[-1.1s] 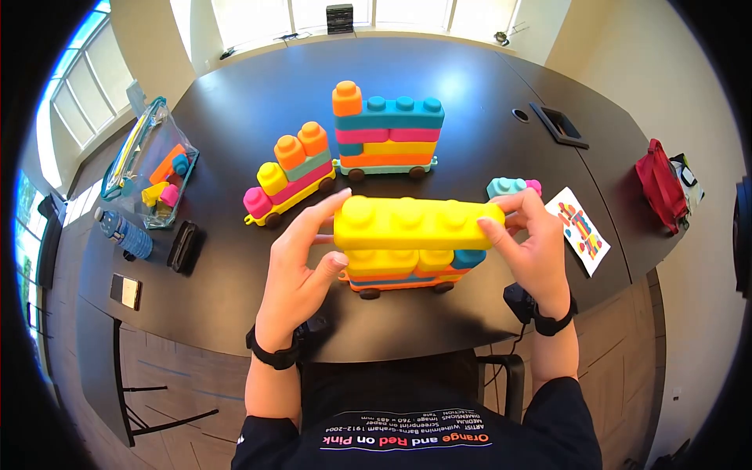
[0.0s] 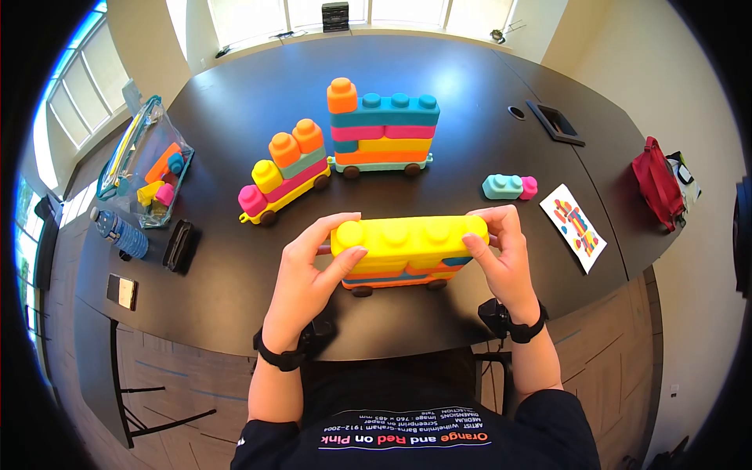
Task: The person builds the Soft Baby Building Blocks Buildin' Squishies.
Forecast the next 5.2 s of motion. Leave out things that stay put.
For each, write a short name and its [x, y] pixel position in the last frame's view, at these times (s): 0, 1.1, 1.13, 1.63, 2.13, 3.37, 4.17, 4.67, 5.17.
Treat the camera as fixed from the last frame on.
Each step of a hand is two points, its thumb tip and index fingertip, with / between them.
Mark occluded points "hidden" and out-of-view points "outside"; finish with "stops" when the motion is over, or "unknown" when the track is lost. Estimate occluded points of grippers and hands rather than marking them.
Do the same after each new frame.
long yellow four-stud block: [409, 239] [413, 241] [413, 241] [407, 248] [407, 248] [407, 248] [407, 248] [403, 254] [516, 146]
light blue two-stud block: [502, 187] [501, 187] [500, 187] [454, 167] [415, 226] [414, 229] [414, 229] [426, 230] [537, 133]
small pink block: [529, 187] [529, 187] [529, 187] [529, 187] [529, 187] [492, 187] [477, 228] [488, 226] [573, 160]
orange wagon stacked with blocks: [399, 274] [399, 274] [399, 274] [399, 274] [399, 274] [399, 274] [399, 274] [405, 271] [497, 175]
right hand: [462, 232]/[474, 217] [509, 190]/[503, 168] [511, 194]/[503, 171] [473, 178]/[467, 147] [431, 237]/[421, 193] [494, 203]/[498, 157] [468, 258]/[474, 196] [439, 279]/[432, 228] [519, 196]/[525, 178]

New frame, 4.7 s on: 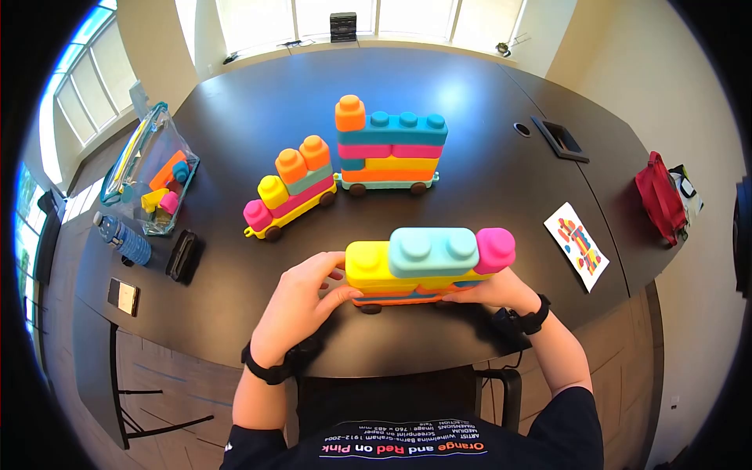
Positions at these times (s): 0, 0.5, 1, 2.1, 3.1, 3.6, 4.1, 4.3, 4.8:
long yellow four-stud block: [411, 277] [524, 167] [506, 162] [506, 184] [503, 177] stops
light blue two-stud block: [432, 251] [544, 153] [519, 146] [519, 169] [516, 162] stops
small pink block: [495, 249] [579, 180] [555, 166] [556, 190] stops
orange wagon stacked with blocks: [411, 291] [504, 195] [489, 189] [486, 208] stops
yellow wagon with stepped blocks: [291, 194] [291, 194] [296, 191] [293, 206] [285, 214] stops
mint wagon stacked with blocks: [390, 154] [390, 154] [389, 153] [389, 167] stops
left hand: [356, 290]/[350, 249] [271, 192]/[262, 143] [277, 192]/[273, 153] [271, 213]/[270, 176] [83, 395]/[76, 380] [89, 401]/[83, 401] [89, 398]/[87, 398] [90, 397]/[86, 397] [89, 379]/[83, 380]
right hand: [444, 299]/[439, 248] [525, 216]/[531, 198] [507, 208]/[512, 190] [508, 229]/[514, 198] [673, 322]/[681, 313] [677, 352]/[682, 349] [673, 341]/[680, 340] stops

